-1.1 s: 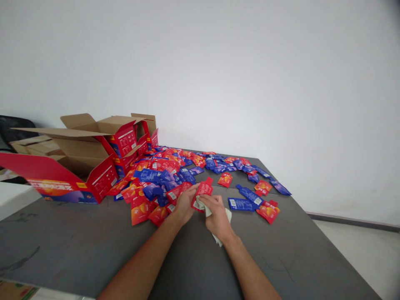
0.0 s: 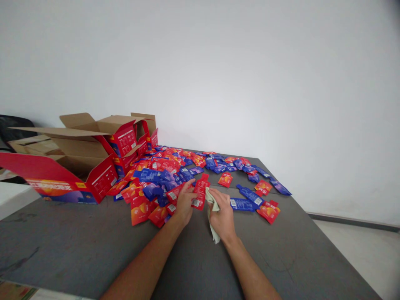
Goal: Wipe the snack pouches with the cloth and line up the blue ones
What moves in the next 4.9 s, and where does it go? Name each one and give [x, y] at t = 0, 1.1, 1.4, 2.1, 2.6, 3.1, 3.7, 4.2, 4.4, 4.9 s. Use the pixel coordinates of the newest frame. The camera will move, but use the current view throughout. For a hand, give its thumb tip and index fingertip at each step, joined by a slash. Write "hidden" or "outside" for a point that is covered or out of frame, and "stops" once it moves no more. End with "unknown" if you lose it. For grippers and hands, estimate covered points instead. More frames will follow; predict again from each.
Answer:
pale green cloth: [213, 217] [209, 219] [225, 230] [240, 229] [228, 223] [217, 224] [218, 223] [214, 221] [208, 221] [212, 216]
red snack pouch: [200, 193] [199, 192] [200, 190] [189, 191] stops
blue snack pouch: [242, 204] [242, 204] [242, 204] [219, 204] [213, 205] [205, 198] [203, 193] [200, 194] [202, 191] [204, 204]
left hand: [198, 196]/[196, 180] [198, 187]/[208, 190] [203, 194]/[202, 184] [208, 203]/[212, 195] [212, 211]/[213, 194] [207, 203]/[210, 190] [202, 195]/[205, 190] [200, 191]/[198, 184] [199, 187]/[205, 190] [201, 188]/[209, 194]
right hand: [213, 203]/[208, 191] [207, 220]/[192, 204] [223, 209]/[214, 195] [225, 212]/[217, 204] [223, 199]/[221, 193] [210, 206]/[203, 196] [208, 216]/[194, 205] [209, 204]/[205, 196] [204, 208]/[198, 199] [214, 201]/[207, 190]

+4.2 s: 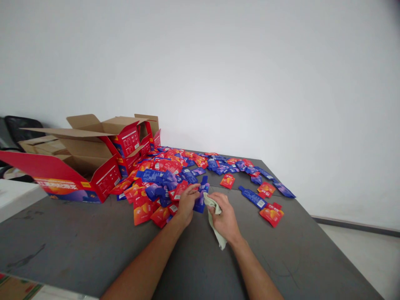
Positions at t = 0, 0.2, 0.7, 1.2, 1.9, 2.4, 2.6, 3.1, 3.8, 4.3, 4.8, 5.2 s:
pale green cloth: [216, 223] [210, 223] [214, 217] [218, 226] [234, 242] [239, 244] stops
blue snack pouch: [202, 195] [204, 193] [205, 205] [205, 202] [191, 197] [193, 204] [193, 204] [193, 204] [193, 204] [193, 204] hidden hidden
blue snack pouch: [253, 197] [253, 197] [253, 197] [253, 197] [253, 197] [253, 197] [253, 197] [254, 196] [238, 201] [227, 212] [213, 202] [210, 204]
red snack pouch: [227, 181] [227, 181] [227, 181] [227, 181] [227, 181] [227, 181] [227, 181] [230, 180] [220, 185] [213, 193] [214, 190] [214, 190]
red snack pouch: [266, 190] [266, 190] [266, 190] [266, 190] [266, 190] [266, 190] [266, 190] [268, 189] [244, 190] [228, 198] [224, 195] [229, 198]
left hand: [202, 192]/[200, 185] [201, 188]/[207, 191] [203, 189]/[211, 195] [207, 193]/[212, 195] [200, 204]/[200, 199] [225, 210]/[225, 199] [233, 206]/[231, 194] [254, 197]/[242, 181] [238, 208]/[237, 196] [220, 212]/[222, 197] [209, 198]/[206, 189] [212, 199]/[211, 194]
right hand: [211, 205]/[207, 197] [206, 209]/[200, 200] [216, 203]/[210, 192] [213, 212]/[201, 201] [226, 219]/[223, 210] [236, 217]/[237, 205] [254, 209]/[253, 202] [264, 194]/[272, 189] [248, 199]/[243, 195] [235, 206]/[228, 200] [219, 202]/[217, 191] [218, 197]/[215, 200]

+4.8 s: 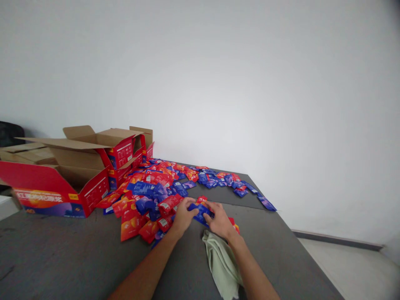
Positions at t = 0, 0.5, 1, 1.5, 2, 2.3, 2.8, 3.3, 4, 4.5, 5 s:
pale green cloth: [221, 263] [221, 263] [222, 271] [217, 251] [208, 232] [206, 231] [200, 243] [199, 237] [204, 241] [209, 242] [210, 244]
blue snack pouch: [201, 214] [198, 215] [195, 211] [195, 211] [197, 206] [197, 215] [194, 205] [194, 209] [196, 210] [183, 203] [184, 202]
left hand: [198, 210]/[195, 202] [201, 211]/[199, 206] [195, 205]/[195, 201] [194, 203]/[195, 199] [190, 198]/[200, 201] [193, 199]/[204, 205] [193, 206]/[194, 203] [195, 203]/[199, 201] [196, 203]/[202, 201] [187, 204]/[191, 197] [202, 219]/[208, 207]
right hand: [206, 214]/[205, 203] [206, 209]/[203, 212] [205, 253]/[207, 235] [206, 227]/[202, 218] [196, 226]/[187, 217] [205, 215]/[201, 204] [197, 224]/[192, 213] [198, 219]/[196, 211] [199, 220]/[194, 210] [208, 217]/[205, 207] [210, 217]/[207, 208]

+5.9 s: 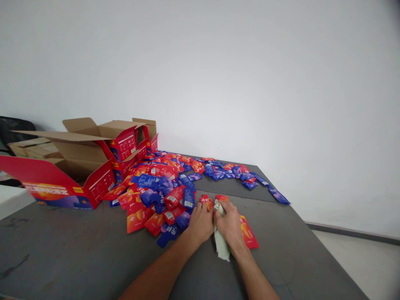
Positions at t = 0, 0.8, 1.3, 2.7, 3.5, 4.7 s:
pale green cloth: [220, 236] [211, 238] [216, 228] [212, 228] [223, 234] [222, 224]
red snack pouch: [206, 203] [208, 201] [206, 207] [205, 204] [190, 194] [188, 198]
red snack pouch: [223, 200] [223, 200] [223, 200] [223, 200] [222, 203] [212, 206]
left hand: [212, 215]/[213, 212] [206, 211]/[210, 197] [206, 214]/[213, 197] [201, 197]/[206, 199] [196, 202]/[198, 193] [211, 207]/[209, 212]
right hand: [219, 209]/[216, 202] [207, 216]/[201, 206] [217, 207]/[216, 197] [213, 211]/[210, 199] [223, 207]/[222, 200] [225, 204]/[224, 197]

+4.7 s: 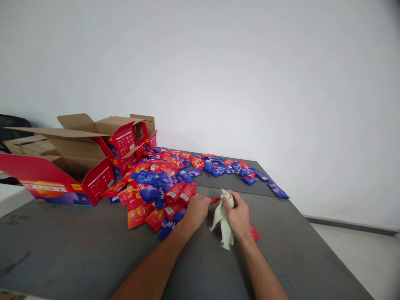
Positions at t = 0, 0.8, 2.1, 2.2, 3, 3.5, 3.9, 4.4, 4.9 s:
pale green cloth: [223, 218] [220, 222] [217, 220] [216, 220] [239, 246] [227, 234] [227, 233] [228, 230] [217, 223]
red snack pouch: [213, 201] [215, 201] [211, 209] [210, 209] [200, 197] [205, 201] stops
red snack pouch: [252, 231] [252, 231] [252, 231] [252, 231] [252, 231] [211, 225] [212, 231] [213, 220] [209, 215]
left hand: [211, 202]/[210, 207] [215, 212]/[219, 197] [210, 197]/[218, 198] [211, 198]/[219, 197] [202, 203]/[207, 195] [209, 213]/[212, 214] [215, 225]/[220, 224] [216, 227]/[215, 226] [207, 217]/[216, 196]
right hand: [225, 199]/[224, 192] [218, 206]/[212, 194] [218, 202]/[216, 191] [219, 202]/[218, 191] [234, 218]/[231, 214] [225, 207]/[221, 204] [225, 207]/[223, 202] [228, 203]/[225, 197] [217, 205]/[213, 194]

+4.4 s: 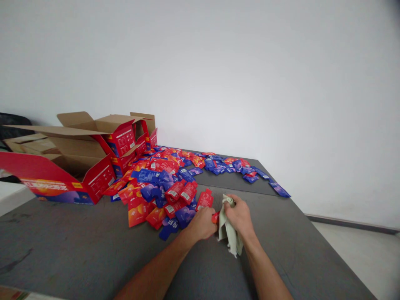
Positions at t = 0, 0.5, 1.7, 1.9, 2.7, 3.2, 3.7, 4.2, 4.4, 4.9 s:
pale green cloth: [229, 228] [217, 222] [211, 223] [207, 224] [210, 232] [244, 236] [247, 231] stops
red snack pouch: [214, 219] [208, 213] [202, 206] [203, 204] [203, 203] [201, 196] [201, 197] [177, 195] [170, 193] hidden
heap of red and blue pouches: [157, 193] [157, 193] [157, 193] [157, 193] [157, 193] [157, 193] [158, 193] [150, 191] [150, 190] [143, 183]
left hand: [216, 226]/[215, 224] [208, 216]/[217, 195] [200, 190]/[201, 186] [204, 190]/[211, 192] [200, 190]/[208, 187] [201, 199]/[205, 188] [210, 210]/[212, 200] [193, 213]/[196, 198] [186, 214]/[189, 194] [169, 207]/[170, 186]
right hand: [228, 202]/[226, 196] [218, 203]/[214, 192] [210, 207]/[207, 196] [207, 210]/[204, 199] [202, 218]/[193, 206] [231, 213]/[225, 208] [214, 212]/[206, 201] unknown

